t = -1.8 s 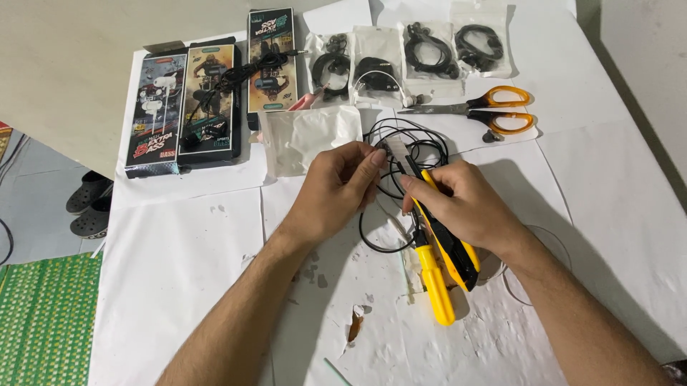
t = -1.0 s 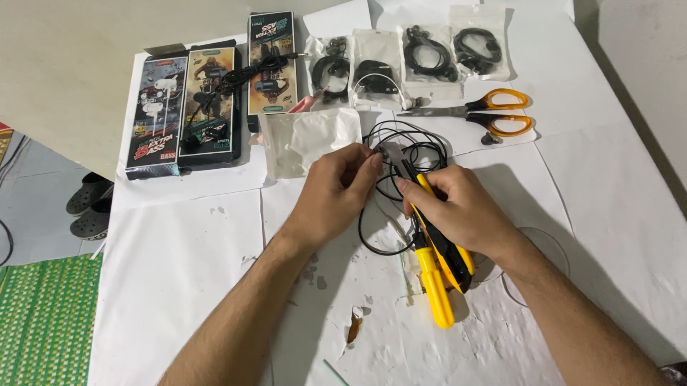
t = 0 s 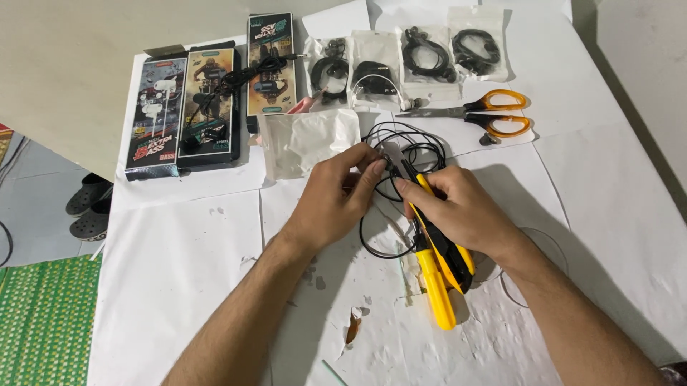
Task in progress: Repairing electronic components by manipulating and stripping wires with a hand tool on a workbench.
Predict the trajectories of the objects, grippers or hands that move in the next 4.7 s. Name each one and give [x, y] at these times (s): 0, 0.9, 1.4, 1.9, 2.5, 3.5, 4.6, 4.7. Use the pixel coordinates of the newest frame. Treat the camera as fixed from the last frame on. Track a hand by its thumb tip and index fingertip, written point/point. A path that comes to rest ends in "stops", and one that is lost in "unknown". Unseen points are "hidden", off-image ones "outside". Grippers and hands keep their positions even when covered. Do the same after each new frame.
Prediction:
right hand: [396, 189]/[410, 221] [400, 187]/[417, 224] [407, 190]/[425, 223] stops

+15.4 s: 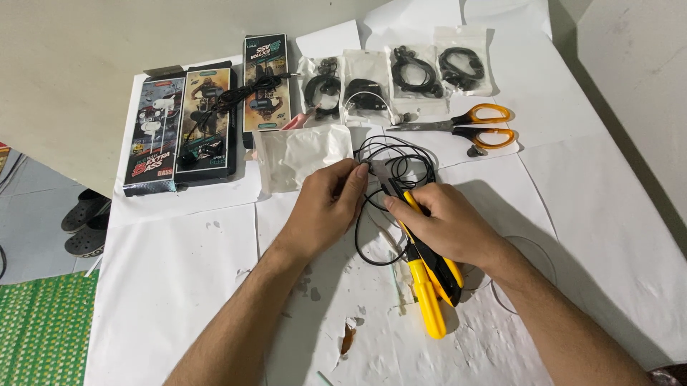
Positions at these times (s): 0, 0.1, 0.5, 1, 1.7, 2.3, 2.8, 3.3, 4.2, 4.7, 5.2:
left hand: [362, 164]/[368, 194] [361, 164]/[367, 196] [357, 164]/[367, 192] [359, 167]/[367, 197] [359, 167]/[367, 196] [361, 168]/[370, 193] [372, 174]/[375, 196] [364, 167]/[370, 194] [366, 166]/[370, 193] stops

